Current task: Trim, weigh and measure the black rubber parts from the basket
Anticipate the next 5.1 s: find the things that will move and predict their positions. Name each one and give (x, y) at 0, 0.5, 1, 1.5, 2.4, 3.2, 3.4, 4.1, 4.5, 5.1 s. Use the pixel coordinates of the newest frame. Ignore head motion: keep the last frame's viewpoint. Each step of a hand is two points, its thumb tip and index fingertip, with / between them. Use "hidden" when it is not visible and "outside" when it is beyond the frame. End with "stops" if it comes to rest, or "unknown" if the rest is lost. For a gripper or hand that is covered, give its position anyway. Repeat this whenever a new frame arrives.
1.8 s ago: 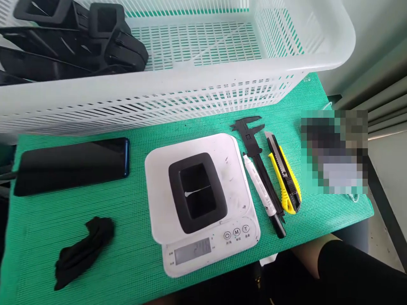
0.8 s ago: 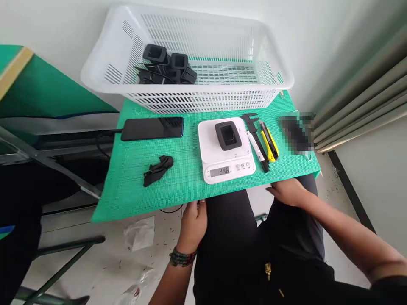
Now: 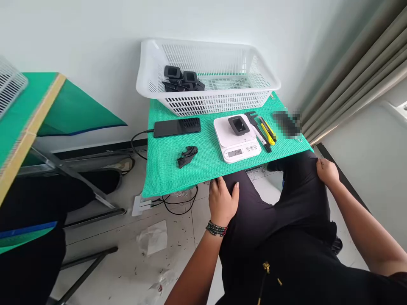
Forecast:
black rectangular rubber part: (238, 125) (238, 125) (238, 125) (238, 125) (238, 125) (238, 125) (238, 125) (232, 128) (225, 124) (223, 121)
yellow and black utility knife: (268, 131) (268, 131) (268, 131) (268, 131) (268, 131) (268, 131) (268, 131) (256, 120) (251, 121) (249, 117)
left hand: (236, 183)/(221, 172) (234, 183)/(218, 172) (235, 181)/(221, 171) (230, 183)/(214, 173) (226, 189)/(215, 180) (238, 141)/(241, 135) (240, 128)/(240, 119) (239, 131)/(239, 118) (237, 131)/(230, 119) (231, 125)/(225, 117)
right hand: (317, 161)/(317, 169) (312, 157)/(312, 164) (333, 164)/(338, 172) (318, 162)/(323, 170) (274, 167)/(284, 176) (271, 141)/(276, 148) (259, 121)/(262, 125) (258, 127)/(252, 120) (253, 129)/(253, 127) (247, 123)/(252, 126)

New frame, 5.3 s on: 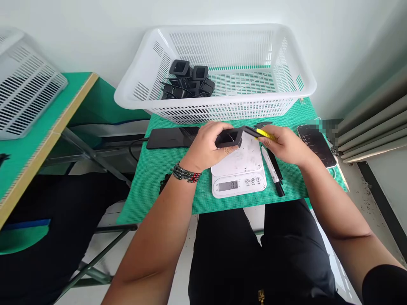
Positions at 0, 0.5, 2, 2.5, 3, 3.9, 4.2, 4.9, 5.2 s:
black rectangular rubber part: (229, 137) (230, 140) (236, 124) (234, 129) (232, 134) (207, 126) (208, 114) (226, 130) (228, 123)
yellow and black utility knife: (261, 134) (265, 126) (251, 138) (267, 118) (255, 131) (258, 127) (260, 125) (258, 126) (257, 130)
left hand: (240, 144)/(234, 131) (236, 142)/(235, 133) (236, 139)/(232, 131) (234, 140)/(231, 132) (232, 134)/(230, 134) (198, 117)/(205, 119) (206, 126)/(208, 114) (218, 138)/(219, 138) (234, 134)/(229, 131)
right hand: (259, 139)/(265, 143) (261, 131)/(269, 138) (250, 145)/(247, 145) (262, 124)/(270, 132) (252, 138)/(254, 140) (255, 133)/(260, 138) (257, 132)/(261, 137) (256, 134)/(257, 137) (255, 137)/(253, 137)

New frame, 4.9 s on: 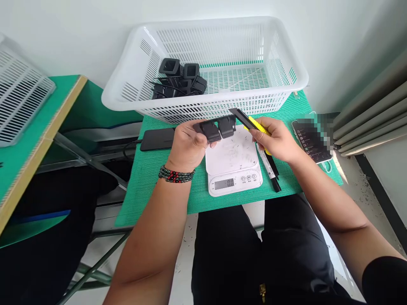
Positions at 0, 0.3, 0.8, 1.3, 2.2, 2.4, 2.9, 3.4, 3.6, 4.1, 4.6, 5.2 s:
black rectangular rubber part: (218, 128) (220, 120) (234, 128) (222, 123) (230, 132) (227, 129) (225, 128) (219, 132) (227, 130) stops
yellow and black utility knife: (251, 123) (250, 126) (259, 116) (252, 122) (254, 120) (245, 134) (249, 129) (252, 124) (251, 125) (240, 143) (260, 121) (272, 123)
left hand: (208, 136)/(212, 137) (226, 132)/(222, 129) (232, 144)/(231, 142) (227, 139)/(221, 132) (228, 136)/(224, 134) (224, 132)/(222, 131) (223, 132)/(220, 130) (223, 125)/(222, 129) (234, 139)/(232, 124) (237, 148)/(220, 105) (236, 146)/(223, 108) (228, 138)/(231, 123)
right hand: (249, 131)/(251, 134) (248, 134)/(247, 134) (256, 122)/(259, 128) (248, 128)/(252, 132) (251, 126)/(260, 135) (242, 139)/(250, 144) (246, 133)/(257, 140) (249, 129)/(260, 137) (249, 131)/(253, 136) (243, 147)/(245, 152) (260, 127)/(263, 133) (278, 127)/(276, 123)

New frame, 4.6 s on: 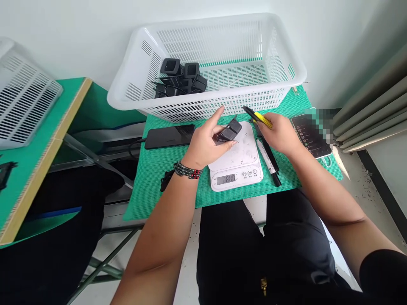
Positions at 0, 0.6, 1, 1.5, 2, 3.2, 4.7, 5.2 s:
black rectangular rubber part: (229, 131) (228, 128) (227, 130) (228, 129) (228, 129) (228, 129) (223, 126) (223, 125)
yellow and black utility knife: (259, 118) (271, 119) (278, 128) stops
black caliper: (267, 149) (267, 149) (267, 149) (268, 146) (266, 145) (273, 137) (238, 141) (240, 142)
left hand: (236, 143)/(223, 105) (228, 135)/(230, 120) (233, 136)/(221, 106) (218, 123)/(200, 94) (213, 123)/(194, 90) (217, 122)/(217, 113) (229, 134)/(208, 120) (229, 133)/(209, 121)
right hand: (260, 123)/(263, 129) (277, 123)/(275, 120) (261, 134)/(261, 129) (257, 136)/(260, 129) (261, 134)/(260, 130) (267, 128)/(267, 130) (235, 140)/(241, 156) (234, 142)/(241, 159)

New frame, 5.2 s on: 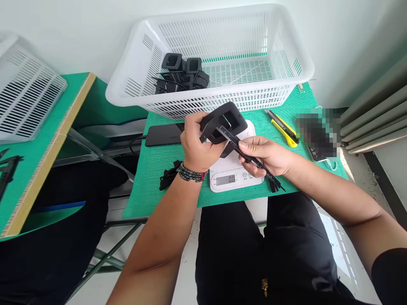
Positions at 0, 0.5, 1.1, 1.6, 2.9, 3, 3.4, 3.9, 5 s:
black rectangular rubber part: (225, 124) (218, 129) (219, 152) (217, 149) (210, 150) (210, 149) (211, 149) (203, 109) (218, 114)
black caliper: (239, 146) (244, 162) (239, 170) (238, 169) (232, 169) (233, 169) (233, 170) (245, 130) (253, 124)
left hand: (231, 132)/(210, 119) (225, 143)/(213, 119) (211, 159)/(213, 144) (213, 156)/(213, 144) (200, 144)/(203, 143) (198, 143)/(205, 142) (197, 144)/(206, 139) (209, 128)/(192, 109) (224, 128)/(207, 112)
right hand: (235, 142)/(242, 160) (241, 164)/(240, 170) (233, 166)/(247, 181) (240, 170)/(248, 182) (231, 166)/(250, 182) (230, 167)/(250, 182) (230, 172)/(249, 183) (243, 138)/(245, 145) (251, 132)/(260, 139)

